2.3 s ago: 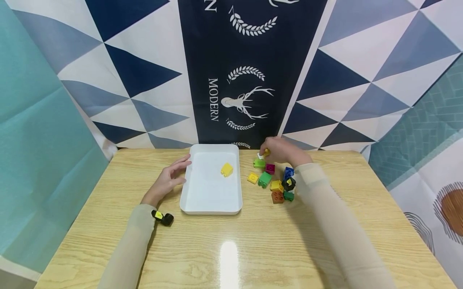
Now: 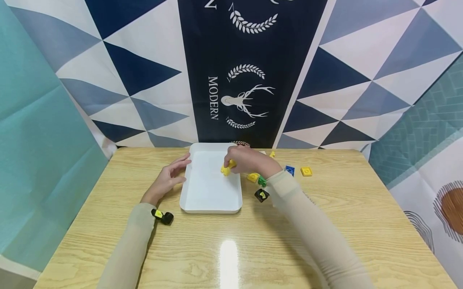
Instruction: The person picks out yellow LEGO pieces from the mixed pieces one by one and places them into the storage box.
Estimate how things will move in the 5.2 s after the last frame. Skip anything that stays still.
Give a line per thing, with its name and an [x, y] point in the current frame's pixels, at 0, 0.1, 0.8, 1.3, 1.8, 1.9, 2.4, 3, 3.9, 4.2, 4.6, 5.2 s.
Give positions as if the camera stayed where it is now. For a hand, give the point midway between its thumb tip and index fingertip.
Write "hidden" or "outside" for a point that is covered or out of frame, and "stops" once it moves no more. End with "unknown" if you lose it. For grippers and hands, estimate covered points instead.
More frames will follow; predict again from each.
yellow LEGO brick: [231, 165] [230, 165] [224, 169] [222, 172] [220, 181] [220, 184] [220, 189] hidden hidden [221, 194] [223, 194] [225, 194]
right hand: [236, 171] [234, 172] [228, 176] [227, 181] [228, 188] [228, 190] [231, 195] [230, 199] [231, 198] [231, 198] [229, 198] [225, 198]

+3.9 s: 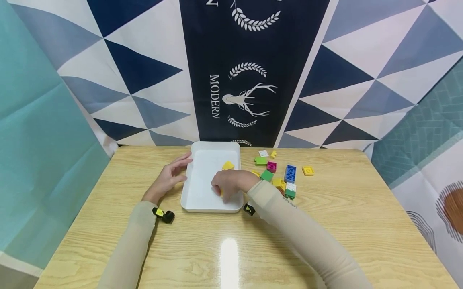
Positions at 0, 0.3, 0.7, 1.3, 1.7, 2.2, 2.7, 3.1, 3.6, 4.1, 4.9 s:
right hand: [232, 197] [232, 197] [230, 197] [226, 197] [226, 196] [227, 187] [229, 182] [229, 178] [233, 175] [244, 174] [259, 174]

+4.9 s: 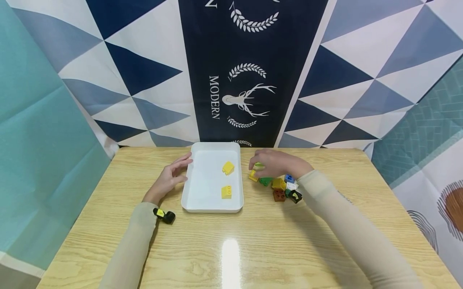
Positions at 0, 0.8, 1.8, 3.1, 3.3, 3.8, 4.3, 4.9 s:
right hand: [260, 174] [256, 177] [257, 182] stops

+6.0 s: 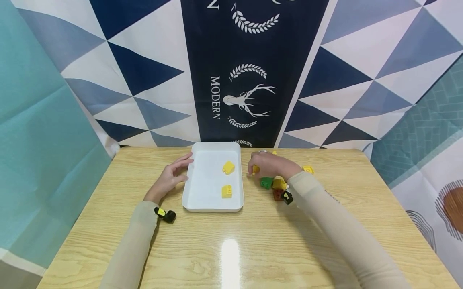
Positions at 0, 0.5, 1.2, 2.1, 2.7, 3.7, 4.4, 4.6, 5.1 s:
flat square yellow LEGO piece: [256, 169] [256, 165] [254, 160] [244, 162] [232, 165] [214, 172] [213, 176] [212, 180] [210, 186]
right hand: [260, 177] [261, 173] [259, 168] [249, 170] [238, 173] [220, 180] [220, 185] [219, 188] [218, 193]

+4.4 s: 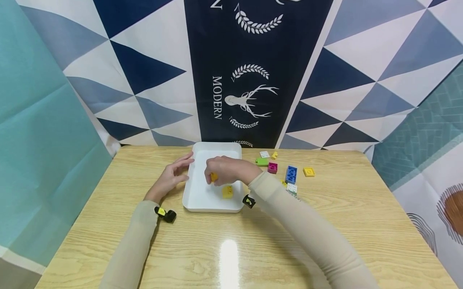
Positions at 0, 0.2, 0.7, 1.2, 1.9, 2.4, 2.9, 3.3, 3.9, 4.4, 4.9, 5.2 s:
flat square yellow LEGO piece: [214, 177] [213, 180] [211, 186] [210, 191] [210, 194] [210, 195] [209, 195] [209, 195] hidden hidden hidden hidden
right hand: [220, 186] [220, 189] [219, 194] [220, 198] [219, 199] [219, 199] [219, 200] [217, 200] [215, 201] [214, 197] stops

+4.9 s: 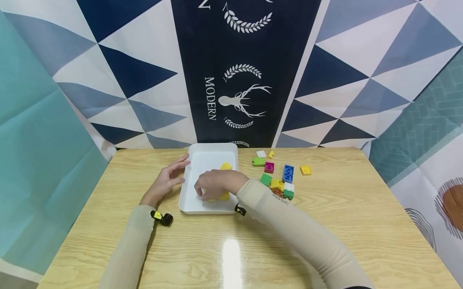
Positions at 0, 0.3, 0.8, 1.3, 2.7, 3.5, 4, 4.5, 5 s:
right hand: [210, 199] [212, 198] [217, 196] [224, 193] [251, 186] [273, 184] [282, 183] [279, 188] [280, 191]

